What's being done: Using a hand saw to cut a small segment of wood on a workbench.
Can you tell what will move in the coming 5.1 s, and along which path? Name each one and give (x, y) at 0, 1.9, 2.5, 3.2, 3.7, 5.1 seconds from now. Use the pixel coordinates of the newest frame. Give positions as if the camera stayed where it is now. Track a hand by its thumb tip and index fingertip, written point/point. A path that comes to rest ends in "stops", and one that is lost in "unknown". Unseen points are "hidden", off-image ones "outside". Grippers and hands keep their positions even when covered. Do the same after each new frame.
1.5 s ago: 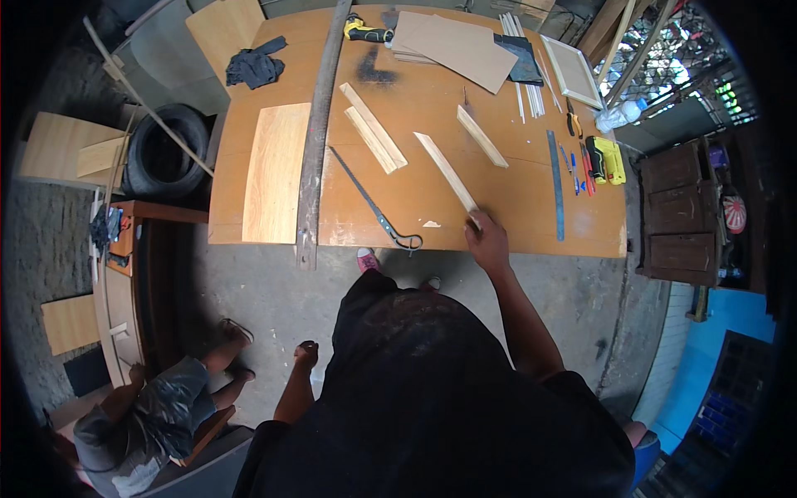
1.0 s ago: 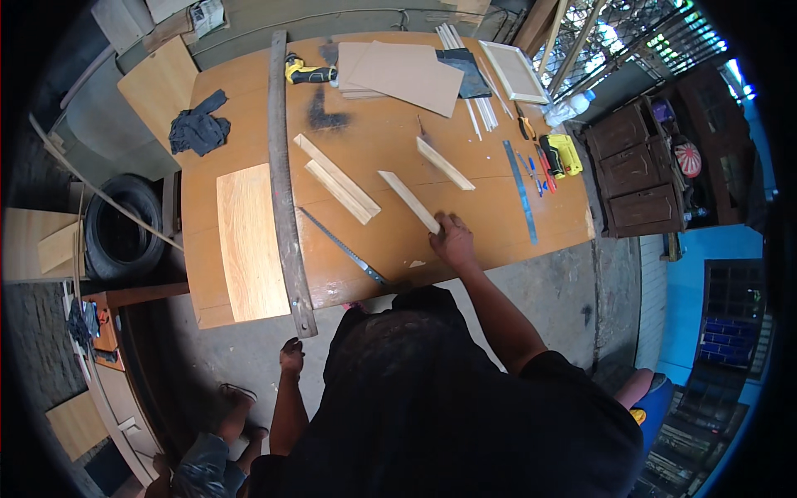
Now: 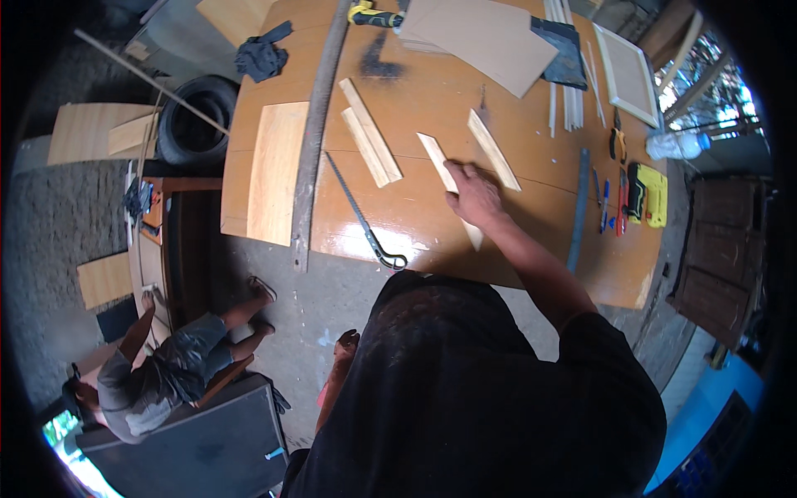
long wood strip with mitered ends: (450, 187) (494, 145) stops
short pencil-marked wood strip: (365, 148) (456, 183) (471, 225) (468, 278) (465, 180) (300, 187)
left hand: (357, 332)/(354, 327) (349, 332)/(352, 329) (299, 339)/(301, 336) (319, 324)/(322, 321) (317, 341)/(321, 338) (264, 244)/(263, 234)
right hand: (449, 195)/(450, 163) (477, 196)/(482, 194) (489, 223)/(498, 226) (485, 269)/(497, 272) (485, 191)/(505, 180) (344, 205)/(360, 184)

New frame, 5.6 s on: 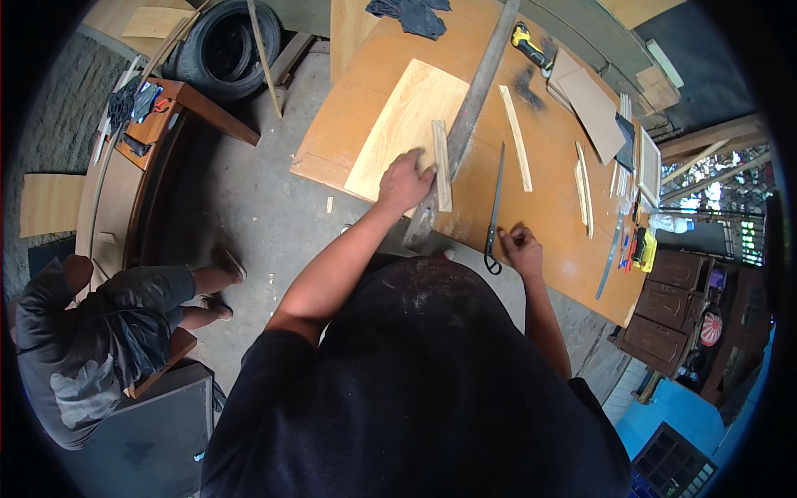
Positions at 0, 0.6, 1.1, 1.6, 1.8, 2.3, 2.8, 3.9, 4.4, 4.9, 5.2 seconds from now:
short pencil-marked wood strip: (442, 166) (410, 126) (374, 109) (385, 112) (385, 112) (388, 116) (394, 153) (418, 191) stops
narrow hand saw with black loop handle: (494, 214) (496, 210) (495, 206) (495, 204) (495, 203) (494, 204) (494, 204) (462, 192) (464, 196) (461, 192) (457, 194)
left hand: (433, 168)/(419, 150) (426, 119)/(413, 112) (396, 106)/(381, 87) (407, 112)/(393, 92) (407, 112)/(393, 92) (410, 117)/(396, 97) (408, 156)/(395, 138) (438, 179)/(437, 154) (435, 186)/(435, 167) (436, 180)/(436, 161) (437, 177)/(436, 160)
right hand: (501, 235)/(514, 233) (485, 236)/(496, 240) (484, 234)/(496, 237) (484, 235)/(494, 237) (483, 234)/(494, 237) (482, 235)/(494, 238) (482, 234)/(492, 236) (458, 238)/(463, 212) (457, 244)/(463, 218) (455, 245)/(460, 216) (453, 249)/(456, 221)

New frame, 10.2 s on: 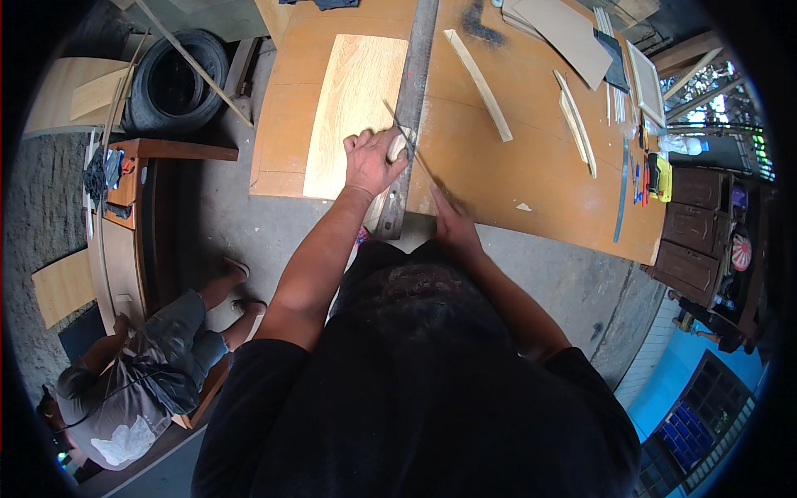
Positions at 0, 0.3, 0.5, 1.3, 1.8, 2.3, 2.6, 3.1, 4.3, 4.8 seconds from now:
short pencil-marked wood strip: (387, 178) (386, 177) (385, 179) (385, 180) (388, 182) (382, 190) (376, 189) (381, 202) (390, 192) (390, 190)
narrow hand saw with black loop handle: (420, 161) (409, 144) (407, 144) (430, 183) (428, 175) (427, 186) (426, 201) (430, 197) (426, 203) (431, 193)
left hand: (402, 156)/(396, 132) (403, 155)/(396, 131) (398, 151)/(391, 131) (394, 148)/(394, 136) (400, 152)/(400, 138) (400, 176)/(402, 156) (388, 192)/(406, 165) (392, 197)/(389, 166) (407, 187)/(395, 162) (399, 178)/(389, 153)
right hand: (439, 213)/(434, 186) (431, 195)/(424, 166) (430, 194)/(423, 163) (445, 235)/(440, 206) (444, 226)/(440, 199) (437, 243)/(437, 215) (428, 257)/(433, 231) (429, 250)/(436, 223) (427, 253)/(434, 225) (437, 239)/(437, 209)

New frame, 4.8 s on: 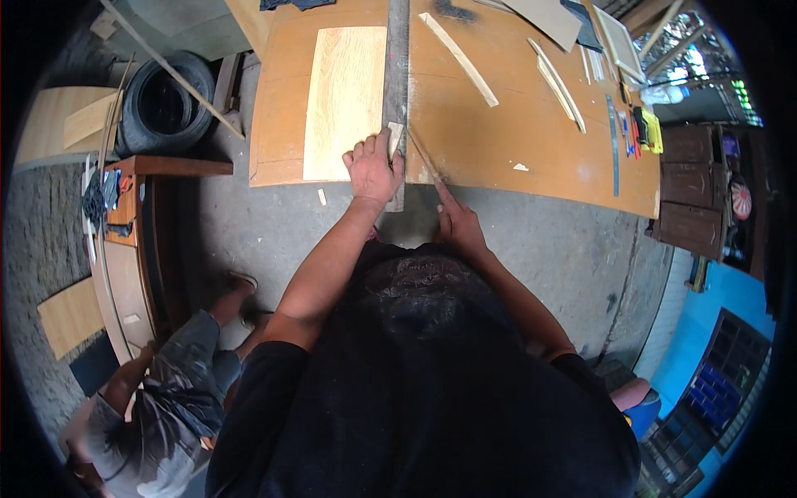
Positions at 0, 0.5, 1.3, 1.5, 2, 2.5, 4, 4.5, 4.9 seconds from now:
narrow hand saw with black loop handle: (430, 166) (415, 163) (417, 167) (419, 168) (423, 175) (424, 177) (406, 142) (406, 141) (427, 180)
right hand: (441, 210)/(438, 180) (438, 214)/(433, 185) (438, 224)/(432, 192) (440, 224)/(434, 194) (442, 227)/(436, 197) (441, 227)/(436, 198) (429, 195)/(422, 165) (430, 194)/(423, 166) (444, 232)/(438, 201)

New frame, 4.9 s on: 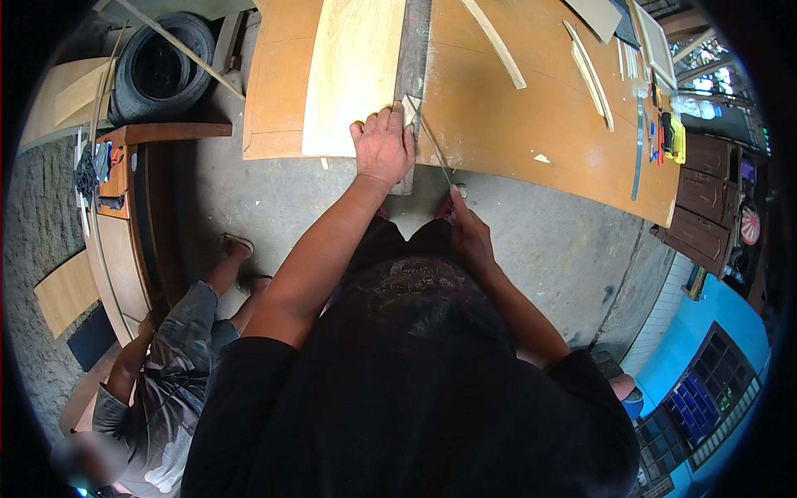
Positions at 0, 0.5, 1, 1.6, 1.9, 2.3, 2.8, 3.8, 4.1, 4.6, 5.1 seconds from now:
narrow hand saw with black loop handle: (440, 159) (442, 170) (444, 165) (444, 165) (422, 110) (424, 110) (424, 119) (441, 162) (428, 121) (423, 106) (427, 124)
right hand: (453, 217)/(450, 184) (452, 218)/(449, 189) (453, 215)/(452, 185) (455, 217)/(455, 185) (442, 170)/(438, 137) (446, 171)/(441, 140) (439, 172)/(437, 142) (450, 211)/(448, 183) (441, 174)/(438, 144) (440, 159)/(435, 132) (443, 179)/(440, 152)

